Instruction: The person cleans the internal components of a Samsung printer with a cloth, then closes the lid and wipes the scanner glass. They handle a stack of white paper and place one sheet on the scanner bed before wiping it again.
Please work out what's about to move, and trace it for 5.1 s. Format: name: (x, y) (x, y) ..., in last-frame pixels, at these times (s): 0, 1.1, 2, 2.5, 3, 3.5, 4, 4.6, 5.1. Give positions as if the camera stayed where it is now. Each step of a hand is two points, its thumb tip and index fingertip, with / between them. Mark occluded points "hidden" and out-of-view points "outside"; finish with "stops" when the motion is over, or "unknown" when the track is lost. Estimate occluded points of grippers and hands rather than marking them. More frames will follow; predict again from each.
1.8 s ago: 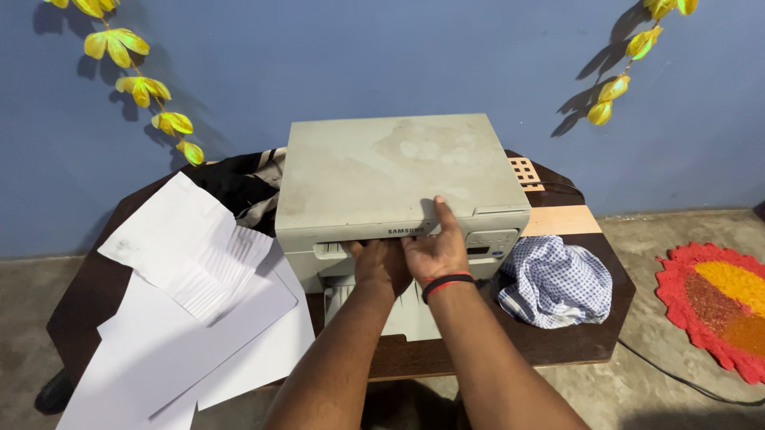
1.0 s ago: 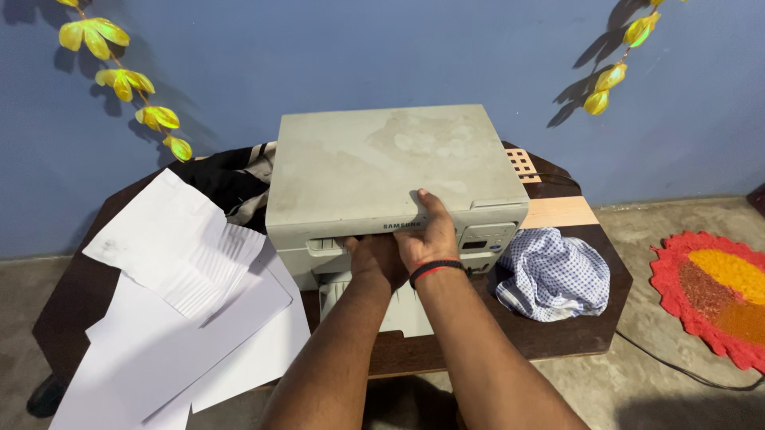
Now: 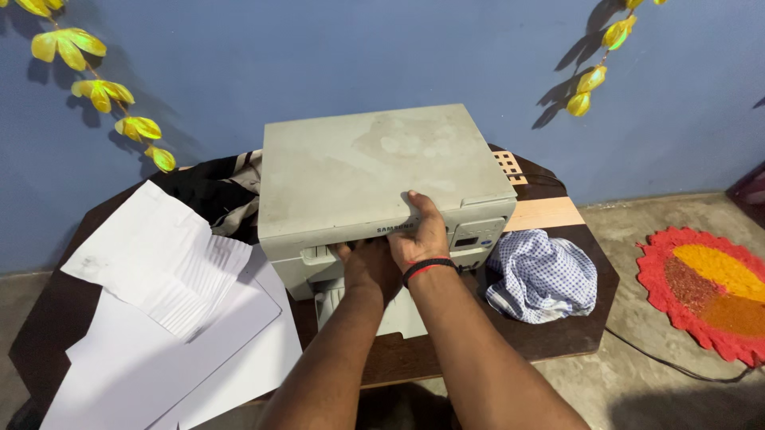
grey Samsung printer top with scanner lid: (380, 170) (380, 139) (377, 152) (372, 150) (378, 170) stops
left hand: (397, 267)/(390, 237) (396, 253)/(399, 227) (399, 256)/(394, 234) (397, 256)/(396, 221) (399, 274)/(392, 234) stops
right hand: (414, 191)/(411, 192) (415, 138)/(400, 140) (412, 153)/(404, 153) (411, 147)/(405, 149) (415, 189)/(415, 188) (413, 194)/(412, 193) (415, 193)/(414, 194) (412, 197)/(412, 197) (411, 190)/(408, 190)

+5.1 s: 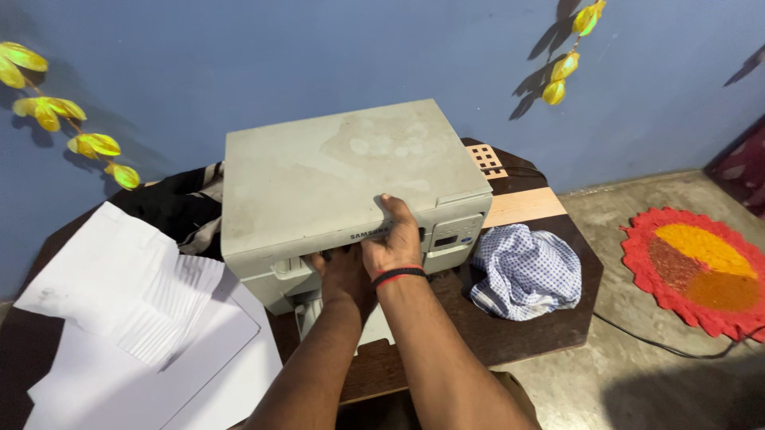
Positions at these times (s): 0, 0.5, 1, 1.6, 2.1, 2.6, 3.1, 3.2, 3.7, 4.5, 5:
grey Samsung printer top with scanner lid: (349, 174) (353, 172) (341, 147) (343, 127) (339, 128) (336, 129) (347, 150) (348, 160) (351, 170) (358, 174) (353, 171)
left hand: (377, 278)/(371, 240) (378, 280)/(371, 243) (383, 274)/(374, 237) (396, 268)/(381, 227) (454, 205)/(429, 194) (467, 161)/(460, 166) (407, 275)/(399, 245) (388, 283)/(375, 247) (379, 279)/(358, 235) (376, 296)/(363, 245) (357, 303)/(352, 251)
right hand: (386, 195)/(384, 195) (388, 194)/(386, 193) (377, 132)/(371, 139) (385, 98)/(377, 111) (386, 103)/(379, 109) (380, 108)/(379, 116) (388, 156)/(381, 153) (391, 174)/(385, 171) (392, 203)/(392, 202) (398, 205)/(395, 207) (389, 212)/(381, 213)

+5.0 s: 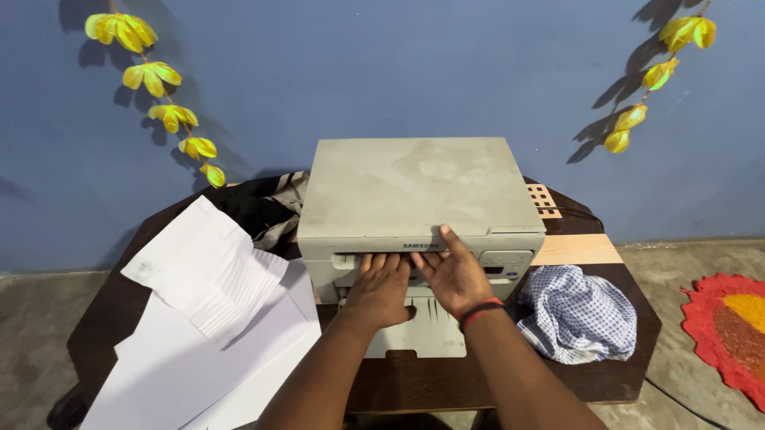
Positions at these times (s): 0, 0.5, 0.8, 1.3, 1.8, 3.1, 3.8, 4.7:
left hand: (402, 310)/(402, 262) (374, 353)/(358, 321) (378, 365)/(360, 328) (423, 372)/(404, 319) (463, 389)/(423, 318) (447, 335)/(434, 250) stops
right hand: (443, 228)/(433, 229) (459, 316)/(459, 310) (458, 329)/(462, 316) (509, 280)/(494, 275) (517, 276)/(497, 270) (490, 277)/(484, 273) (494, 272)/(491, 269) (513, 294)/(503, 289)

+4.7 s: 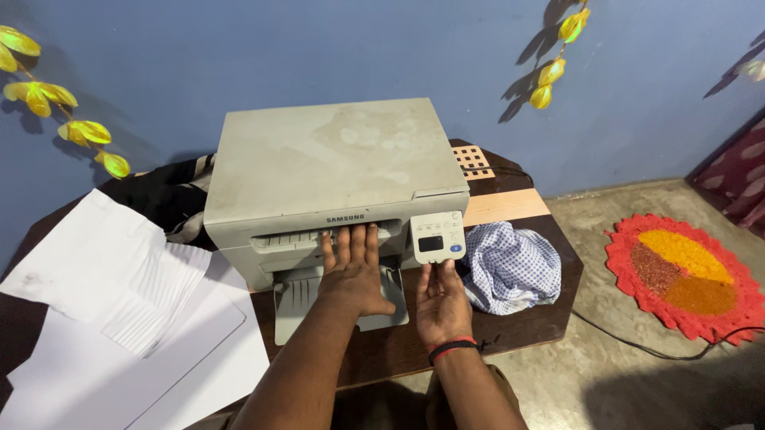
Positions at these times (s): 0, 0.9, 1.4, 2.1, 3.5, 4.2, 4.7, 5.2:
white paper sheets: (132, 368) (132, 368) (132, 368) (128, 359) (133, 346) (189, 299) (303, 263) (345, 265)
plain white paper sheet: hidden hidden hidden hidden hidden hidden (222, 214) (262, 206)
left hand: (390, 314)/(369, 225) (364, 317)/(364, 257) (290, 338)/(282, 283) (209, 342)/(197, 333) (142, 304)/(141, 307) (87, 242)/(89, 224) (227, 262)/(227, 252) (272, 256)/(267, 243)
right hand: (451, 260)/(442, 257) (409, 277)/(402, 277) (309, 288)/(299, 279) (272, 319)/(276, 310) (285, 316)/(288, 309) (260, 279)/(279, 260) (344, 246)/(356, 229) (401, 243)/(395, 238)

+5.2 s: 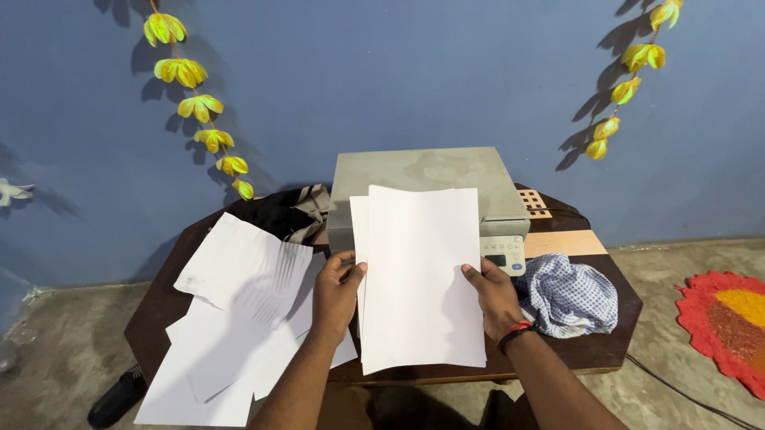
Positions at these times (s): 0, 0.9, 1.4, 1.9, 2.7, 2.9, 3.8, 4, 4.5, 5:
white paper sheets: (421, 277) (378, 298) (398, 292) (334, 333) (324, 341) (324, 346) (433, 312) (441, 314) (485, 291) (489, 284)
plain white paper sheet: (359, 227) (316, 252) (312, 300) (217, 281) (212, 257) (237, 260) hidden hidden hidden hidden
left hand: (364, 265)/(359, 256) (320, 289)/(319, 281) (278, 290)/(274, 282) (168, 289)/(166, 286) (158, 273)/(160, 268) (180, 271)/(181, 265) (378, 279)/(377, 275) (402, 286)/(402, 280) (419, 237)/(416, 216) (418, 229)/(417, 217)
right hand: (465, 267)/(459, 263) (426, 284)/(424, 277) (449, 283)/(447, 280) (375, 311)/(372, 308) (362, 307)/(361, 314) (357, 303)/(355, 301) (473, 286)/(467, 289) (500, 290)/(489, 289) (528, 305)/(520, 298) (534, 306)/(524, 300)

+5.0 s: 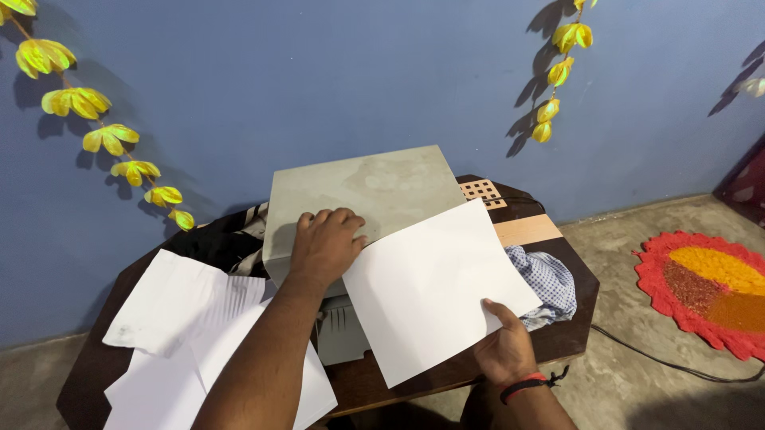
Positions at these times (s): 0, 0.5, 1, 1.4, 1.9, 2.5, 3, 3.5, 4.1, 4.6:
grey Samsung printer top with scanner lid: (365, 197) (361, 198) (351, 146) (344, 126) (337, 102) (329, 96) (323, 89) stops
blue and white checked cloth: (541, 287) (541, 287) (541, 287) (541, 287) (541, 287) (541, 287) (541, 287) (541, 287) (523, 289) (515, 286)
white paper sheets: (436, 290) (444, 302) (453, 292) (412, 238) (386, 231) (396, 247) (380, 237) (378, 220) (345, 223) (258, 213)
left hand: (360, 240)/(359, 227) (360, 247)/(370, 229) (336, 150)/(346, 138) (329, 122)/(339, 107) (316, 122)/(331, 52) (311, 101)/(322, 36) (312, 161)/(296, 131) (362, 276)/(367, 231) (266, 258)/(262, 230) (242, 262)/(248, 264)
right hand: (488, 302)/(480, 295) (490, 317)/(486, 317) (479, 312)/(471, 305) (442, 252)/(438, 246) (436, 244)/(437, 235) (447, 257)/(449, 259) (428, 246)/(429, 238) (421, 237)/(419, 229) (499, 260)/(517, 238) (492, 289)/(505, 283)

